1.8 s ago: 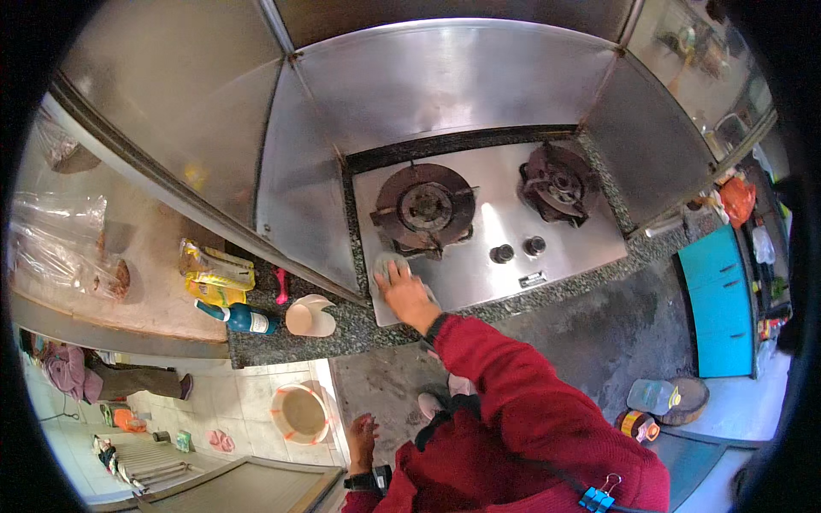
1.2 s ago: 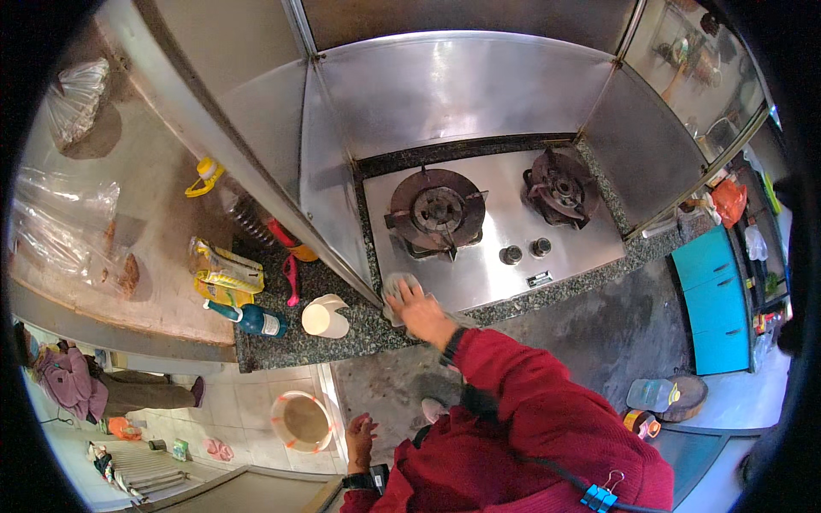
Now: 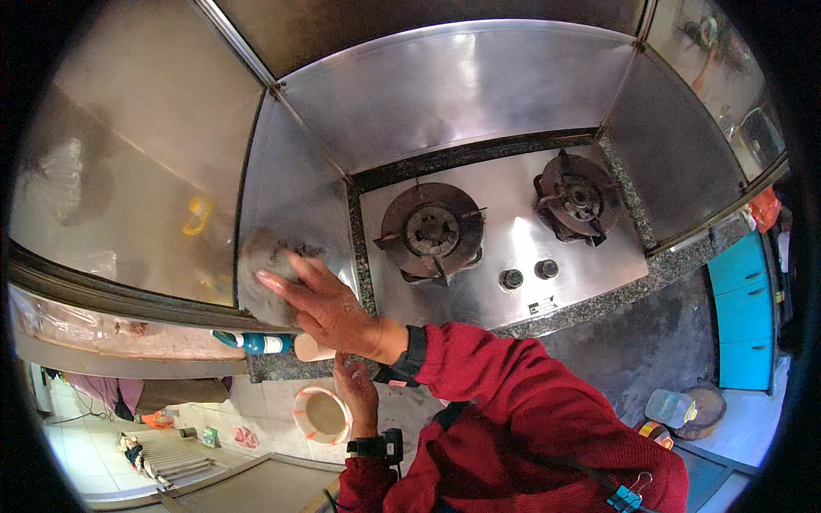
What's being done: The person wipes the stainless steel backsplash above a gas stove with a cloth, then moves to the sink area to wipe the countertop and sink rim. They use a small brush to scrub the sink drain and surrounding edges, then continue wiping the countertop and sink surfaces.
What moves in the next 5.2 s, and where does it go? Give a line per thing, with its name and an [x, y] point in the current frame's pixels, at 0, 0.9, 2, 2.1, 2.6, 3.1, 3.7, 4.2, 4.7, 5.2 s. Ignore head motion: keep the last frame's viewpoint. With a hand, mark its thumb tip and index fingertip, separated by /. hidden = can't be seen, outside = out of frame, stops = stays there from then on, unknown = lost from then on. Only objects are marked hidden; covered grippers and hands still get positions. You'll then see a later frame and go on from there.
grey cleaning cloth: [272, 274] [369, 300] [337, 213] [356, 252] [341, 188] [315, 121] [309, 162] [332, 208] [374, 280] [334, 234]
left hand: [360, 366]/[344, 351] [359, 347]/[350, 338] [365, 338]/[356, 334] [365, 337]/[356, 334] [366, 332]/[356, 332] [368, 332]/[358, 332] [365, 330]/[356, 333] stops
right hand: [309, 308]/[276, 278] [368, 298]/[357, 274] [338, 218]/[335, 192] [349, 235]/[347, 215] [334, 189]/[330, 176] [325, 144]/[319, 129] [323, 170]/[314, 142] [334, 206]/[326, 179] [368, 274]/[366, 264] [338, 256]/[335, 234]

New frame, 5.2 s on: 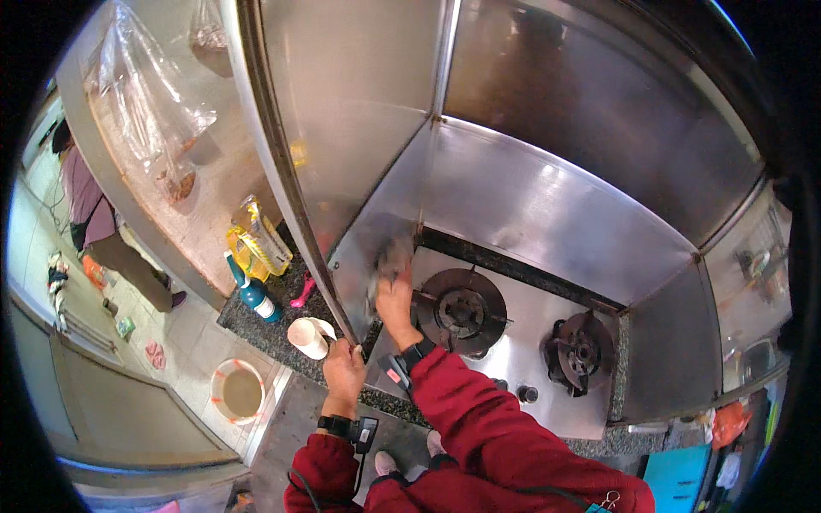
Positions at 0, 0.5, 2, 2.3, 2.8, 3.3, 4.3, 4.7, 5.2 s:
grey cleaning cloth: [391, 262] [370, 285] [467, 118] [448, 228] [446, 201] [471, 164] [484, 230] [547, 233] [538, 263]
left hand: [357, 349]/[350, 348] [354, 349]/[349, 345] [353, 354]/[347, 348] [354, 355]/[348, 352] [352, 355]/[348, 352] [350, 356]/[348, 347] [342, 359]/[337, 348] [344, 353]/[342, 351] [344, 361]/[338, 354]
right hand: [382, 281]/[391, 262] [362, 300]/[376, 277] [466, 155]/[463, 132] [456, 230]/[447, 227] [450, 210]/[438, 198] [468, 184]/[455, 171] [487, 241]/[473, 231] [548, 245]/[536, 235] [544, 268]/[533, 260]

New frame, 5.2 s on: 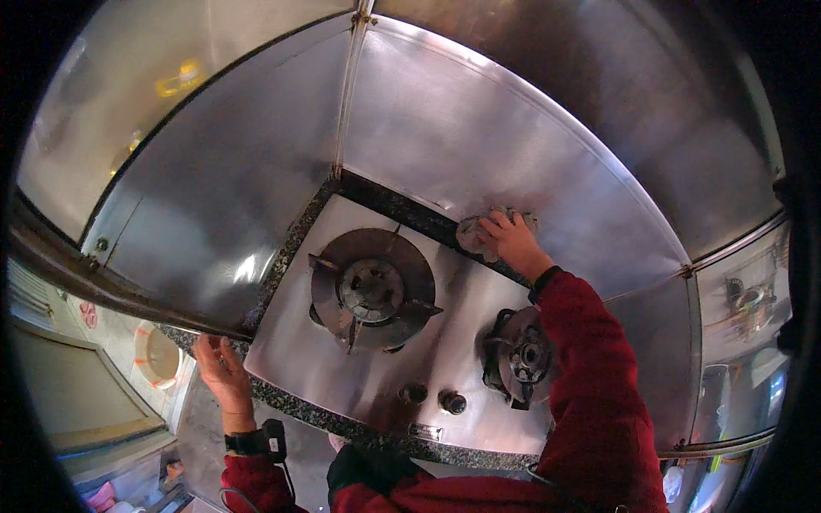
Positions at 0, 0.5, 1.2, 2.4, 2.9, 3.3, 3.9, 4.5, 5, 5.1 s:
grey cleaning cloth: [489, 233] [510, 134] [468, 124] [634, 263] [666, 255] [550, 197] [611, 261] [581, 272] [539, 259] [513, 248]
left hand: [223, 343]/[215, 334] [271, 373]/[266, 368] [264, 368]/[259, 366] [258, 363]/[250, 361] [255, 362]/[247, 360] [253, 360]/[245, 359] [256, 362]/[247, 362] [256, 362]/[246, 362] [261, 364]/[253, 366] [261, 365]/[254, 366]
right hand: [496, 241]/[483, 229] [521, 164]/[506, 142] [481, 151]/[471, 143] [634, 267]/[639, 256] [659, 251]/[681, 265] [544, 213]/[565, 206] [608, 252]/[613, 256] [588, 261]/[585, 259] [528, 263]/[533, 258] [506, 245]/[509, 243]

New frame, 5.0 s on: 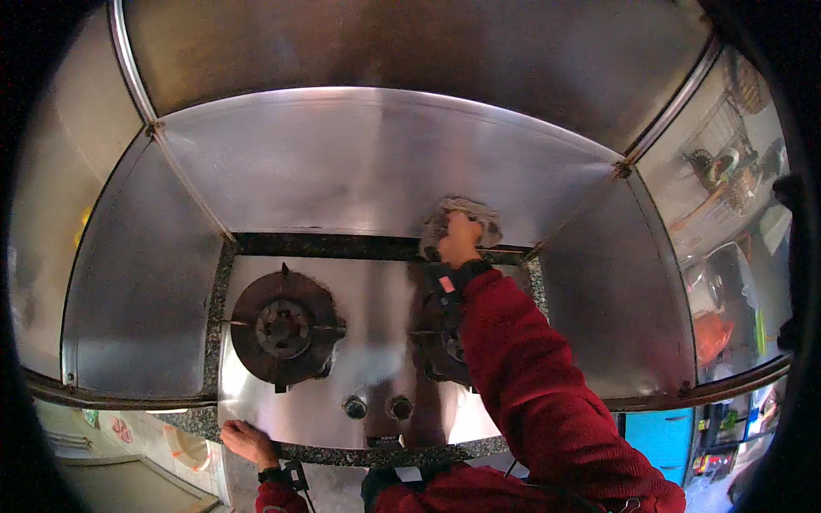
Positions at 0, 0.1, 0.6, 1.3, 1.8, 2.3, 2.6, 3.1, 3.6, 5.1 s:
grey cleaning cloth: [458, 226] [421, 228] [307, 162] [436, 233] [537, 232] [436, 235] [390, 235] [528, 238] [550, 221] [375, 232]
right hand: [447, 236]/[451, 227] [411, 230]/[416, 226] [288, 202]/[310, 181] [452, 245]/[452, 243] [546, 240]/[552, 234] [415, 249]/[423, 243] [398, 249]/[403, 241] [530, 241]/[536, 234] [539, 219]/[553, 214] [362, 238]/[372, 219]

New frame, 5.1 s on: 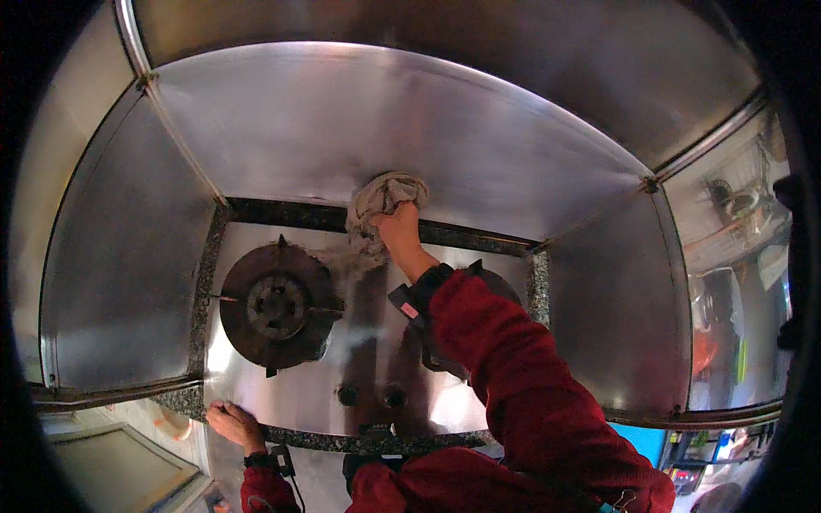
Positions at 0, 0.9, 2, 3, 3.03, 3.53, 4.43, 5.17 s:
grey cleaning cloth: [382, 208] [357, 237] [329, 232] [429, 248] [428, 247] [437, 239] [490, 238] [502, 253]
right hand: [368, 213]/[381, 193] [377, 244]/[347, 235] [363, 240]/[341, 233] [439, 253]/[416, 239] [444, 251]/[421, 235] [445, 239]/[429, 230] [508, 241]/[485, 223] [518, 257]/[512, 251]

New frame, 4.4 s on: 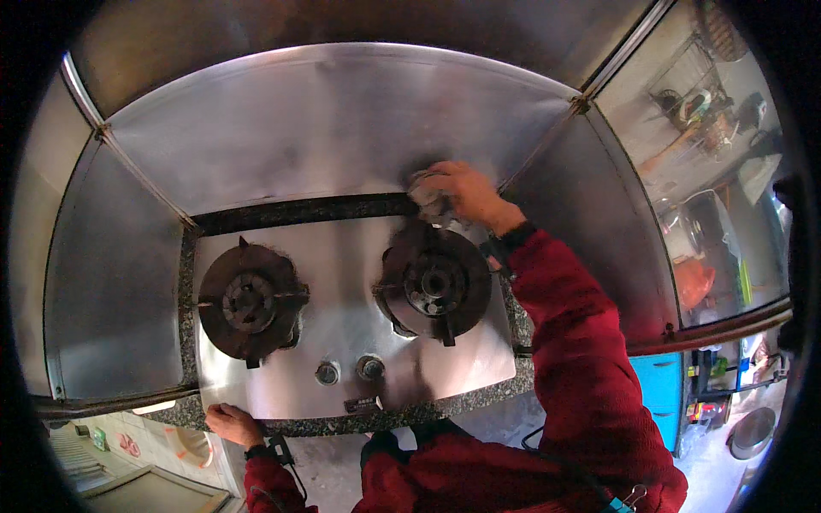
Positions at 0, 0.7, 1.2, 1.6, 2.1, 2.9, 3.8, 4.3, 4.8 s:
grey cleaning cloth: [432, 196] [462, 215] [496, 229] [495, 312] [486, 301] [472, 363] [480, 356] [449, 369] [483, 360]
left hand: [224, 405]/[218, 406] [219, 405]/[214, 409] [218, 403]/[213, 403] [218, 397]/[213, 398] [253, 446]/[248, 442] [456, 415]/[452, 382] [485, 371]/[482, 353] [451, 390]/[444, 378] [467, 378]/[472, 366]
right hand: [452, 196]/[423, 183] [479, 215]/[473, 211] [508, 232]/[505, 222] [496, 343]/[507, 314] [477, 321]/[481, 302] [472, 400]/[475, 378] [570, 377]/[570, 367] [543, 304]/[540, 312] [562, 309]/[562, 313]

